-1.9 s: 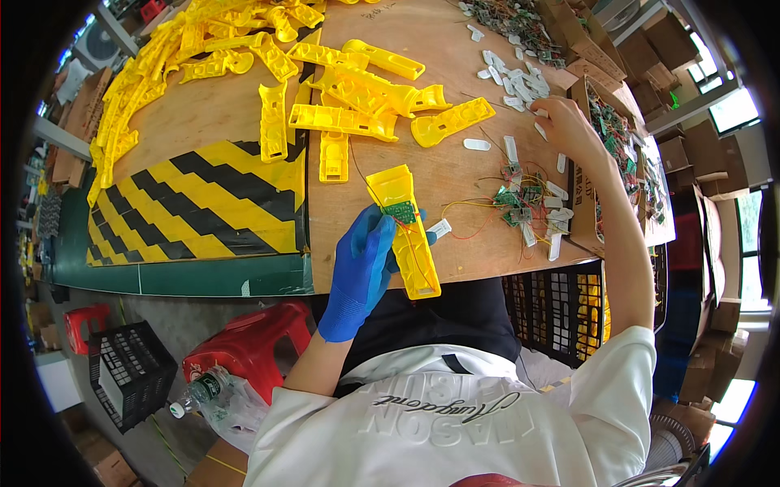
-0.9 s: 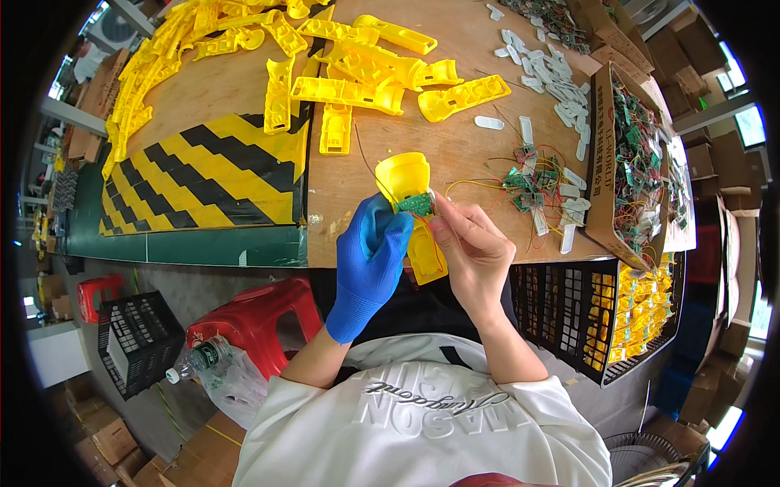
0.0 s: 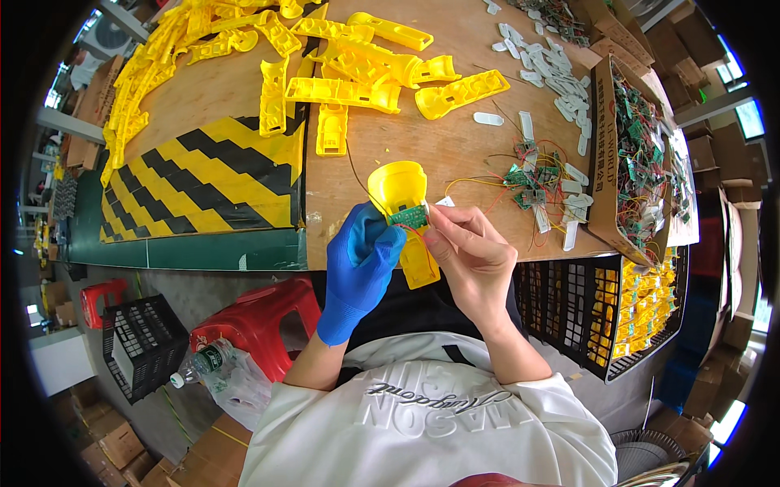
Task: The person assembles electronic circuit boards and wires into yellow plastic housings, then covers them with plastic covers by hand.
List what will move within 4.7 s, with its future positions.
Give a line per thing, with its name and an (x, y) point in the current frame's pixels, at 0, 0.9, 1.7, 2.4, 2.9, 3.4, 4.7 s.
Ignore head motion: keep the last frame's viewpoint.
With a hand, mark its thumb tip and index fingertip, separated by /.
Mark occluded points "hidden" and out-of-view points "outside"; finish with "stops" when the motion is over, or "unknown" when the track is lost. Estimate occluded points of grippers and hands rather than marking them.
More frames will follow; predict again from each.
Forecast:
yellow plastic housing: (406, 224) (402, 232) (400, 234) (401, 230) (399, 235) (400, 233) (524, 292)
green circuit board with wires: (408, 218) (406, 225) (408, 229) (410, 227) (408, 230) (409, 232) (528, 281)
small white plastic cover: (427, 209) (421, 215) (422, 219) (423, 215) (422, 220) (422, 220) (538, 285)
left hand: (395, 229)/(393, 204) (394, 233)/(392, 207) (396, 240)/(389, 211) (397, 239)/(391, 216) (389, 236)/(389, 212) (397, 241)/(387, 219) (527, 295)/(508, 242)
right hand: (428, 237)/(427, 211) (431, 248)/(424, 216) (434, 251)/(426, 219) (437, 256)/(427, 219) (441, 262)/(428, 220) (440, 265)/(428, 220) (541, 310)/(537, 270)

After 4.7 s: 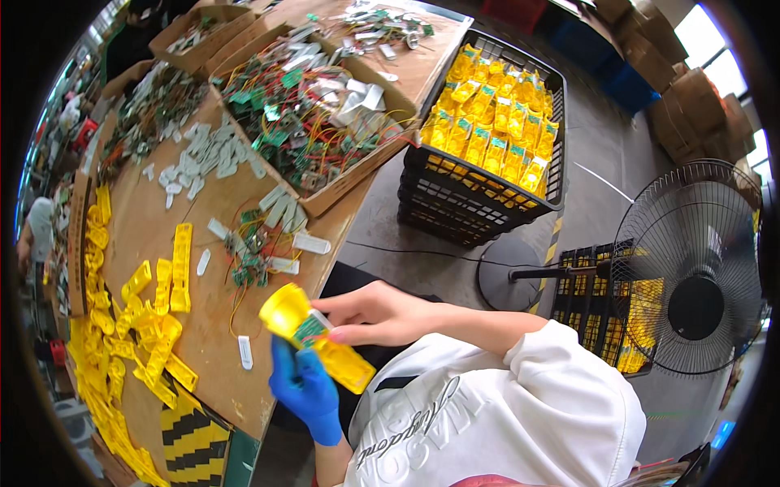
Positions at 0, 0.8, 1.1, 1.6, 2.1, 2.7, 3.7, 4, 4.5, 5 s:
yellow plastic housing: (317, 338) (530, 126) hidden hidden hidden hidden hidden hidden hidden hidden
green circuit board with wires: (308, 330) (532, 114) hidden hidden hidden hidden hidden hidden hidden hidden
yellow plastic housing: (182, 268) (182, 268) (182, 268) (180, 271) (175, 314) (254, 423) (265, 431) (266, 428) (216, 408) (231, 406)
green circuit board with wires: hidden hidden hidden hidden hidden hidden (196, 327) (198, 323) (205, 381) (220, 382)
left hand: (304, 352)/(280, 320) (367, 332)/(364, 314) (379, 355)/(371, 324) (306, 403)/(297, 377) (229, 400)/(207, 378) (225, 434)/(218, 406) (245, 434)/(245, 411) (249, 428)/(245, 409) (217, 395)/(192, 397) (221, 391)/(200, 390)
right hand: (337, 334)/(310, 311) (521, 128)/(539, 125) (533, 107)/(541, 96) (201, 286)/(180, 287) (200, 327)/(177, 322) (255, 341)/(234, 341) (193, 298)/(175, 289) (206, 317)/(198, 310) (202, 365)/(197, 364) (227, 374)/(220, 371)

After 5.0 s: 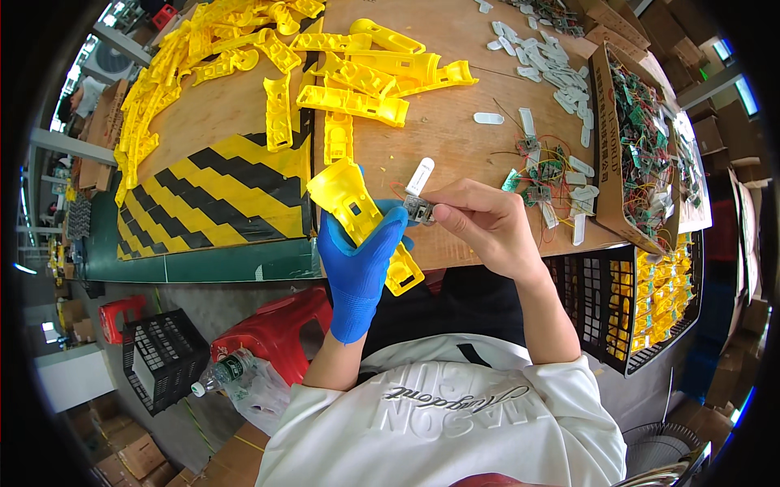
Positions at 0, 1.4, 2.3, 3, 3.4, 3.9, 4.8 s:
yellow plastic housing: (364, 226) (372, 241) (389, 241) (391, 234) (392, 235) (411, 228) (394, 222)
green circuit board with wires: (419, 209) (398, 225) (398, 225) (407, 221) (407, 229) (427, 220) (399, 210)
left hand: (399, 213)/(361, 179) (341, 217)/(373, 204) (382, 233)/(378, 200) (386, 238)/(365, 193) (390, 246)/(371, 205) (402, 227)/(391, 191) (391, 218)/(384, 178)
right hand: (439, 215)/(427, 201) (422, 221)/(419, 211) (423, 224)/(426, 209) (436, 237)/(440, 219) (437, 247)/(439, 225) (457, 237)/(459, 214) (448, 282)/(440, 254)

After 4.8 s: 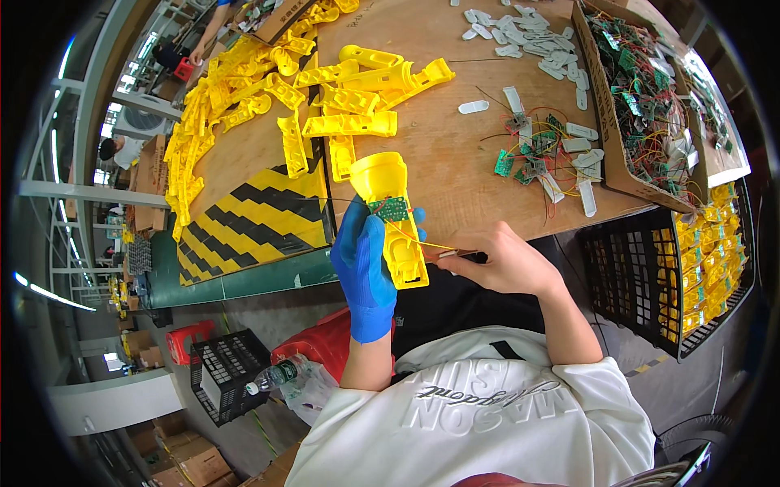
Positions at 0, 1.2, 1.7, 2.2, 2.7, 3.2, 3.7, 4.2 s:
yellow plastic housing: (394, 220) (388, 220) (387, 232) (401, 226) (392, 234) (413, 232) (417, 228) (414, 233)
green circuit board with wires: (390, 209) (380, 204) (376, 214) (388, 210) (382, 216) (406, 213) (411, 209) (410, 217)
small white plastic cover: hidden hidden hidden hidden hidden (510, 45) (421, 208) (419, 208)
left hand: (374, 216)/(375, 184) (367, 218)/(364, 192) (367, 231)/(351, 199) (382, 222)/(369, 188) (365, 230)/(366, 202) (387, 224)/(395, 199) (401, 225)/(398, 201) (404, 232)/(393, 207)
right hand: (452, 269)/(442, 244) (430, 280)/(437, 258) (417, 274)/(400, 245) (430, 262)/(416, 252) (495, 97)/(489, 86) (520, 43)/(522, 44) (439, 216)/(427, 199) (436, 233)/(420, 208)

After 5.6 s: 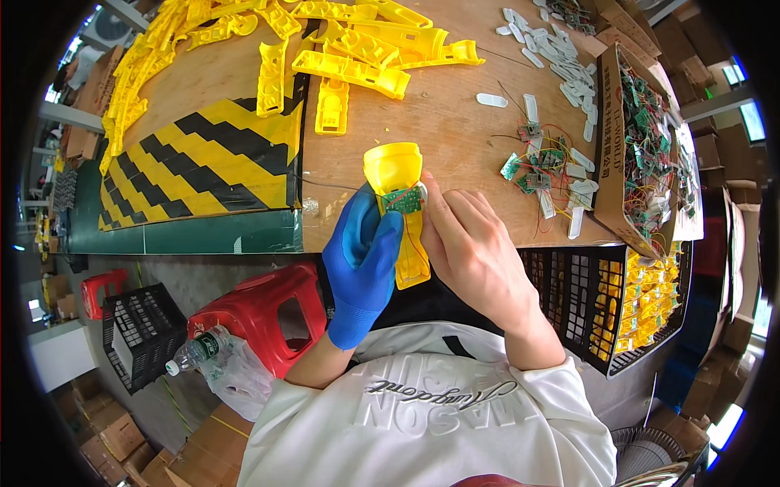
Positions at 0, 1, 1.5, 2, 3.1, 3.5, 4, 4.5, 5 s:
yellow plastic housing: (401, 215) (399, 216) (388, 212) (388, 218) (401, 228) (425, 231) (421, 235) (422, 238) (463, 259)
green circuit board with wires: (402, 201) (402, 202) (391, 203) (390, 205) (392, 241) (424, 220) (426, 228) (424, 233) (464, 247)
small white plastic cover: (423, 192) (420, 194) (410, 196) (412, 205) (423, 243) (447, 216) (450, 223) (445, 231) (482, 245)
left hand: (395, 220)/(378, 181) (396, 216)/(371, 178) (382, 218)/(363, 181) (378, 215)/(370, 185) (384, 259)/(376, 198) (400, 219)/(405, 180) (397, 224)/(396, 205) (410, 236)/(408, 195) (456, 242)/(454, 206)
right hand: (430, 225)/(430, 179) (429, 232)/(427, 202) (424, 248)/(414, 195) (423, 234)/(419, 191) (419, 269)/(429, 241) (451, 235)/(434, 219) (412, 295)/(449, 218) (433, 271)/(442, 224) (488, 263)/(468, 239)

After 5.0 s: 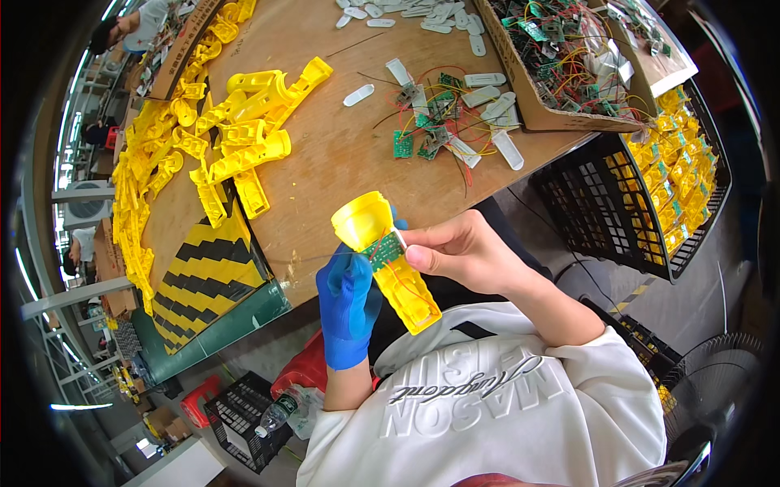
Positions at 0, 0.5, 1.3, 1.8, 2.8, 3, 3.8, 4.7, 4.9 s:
yellow plastic housing: (388, 262) (637, 213) (655, 114) hidden hidden hidden hidden hidden hidden
green circuit board with wires: (384, 251) (580, 150) (663, 106) hidden hidden hidden hidden hidden hidden
yellow plastic housing: (300, 89) (300, 89) (300, 89) (300, 89) (363, 296) (389, 300) (318, 275) (299, 261) (300, 261)
green circuit board with wires: (403, 144) (403, 144) (403, 144) (403, 144) (403, 144) (403, 144) (364, 109) (329, 247) (330, 245)
left hand: (357, 257)/(372, 214) (387, 279)/(408, 235) (396, 267)/(412, 236) (412, 279)/(425, 247) (340, 250)/(414, 240) (348, 287)/(424, 266) (335, 278)/(314, 250) (316, 257)/(289, 242) (318, 256)/(293, 241)
right hand: (407, 256)/(389, 240) (664, 211)/(637, 198) (655, 106)/(664, 113) (698, 106)/(706, 95) (398, 278)/(357, 260) (394, 260)/(358, 241) (370, 86)/(348, 69) (333, 234)/(330, 233) (333, 237)/(326, 233)

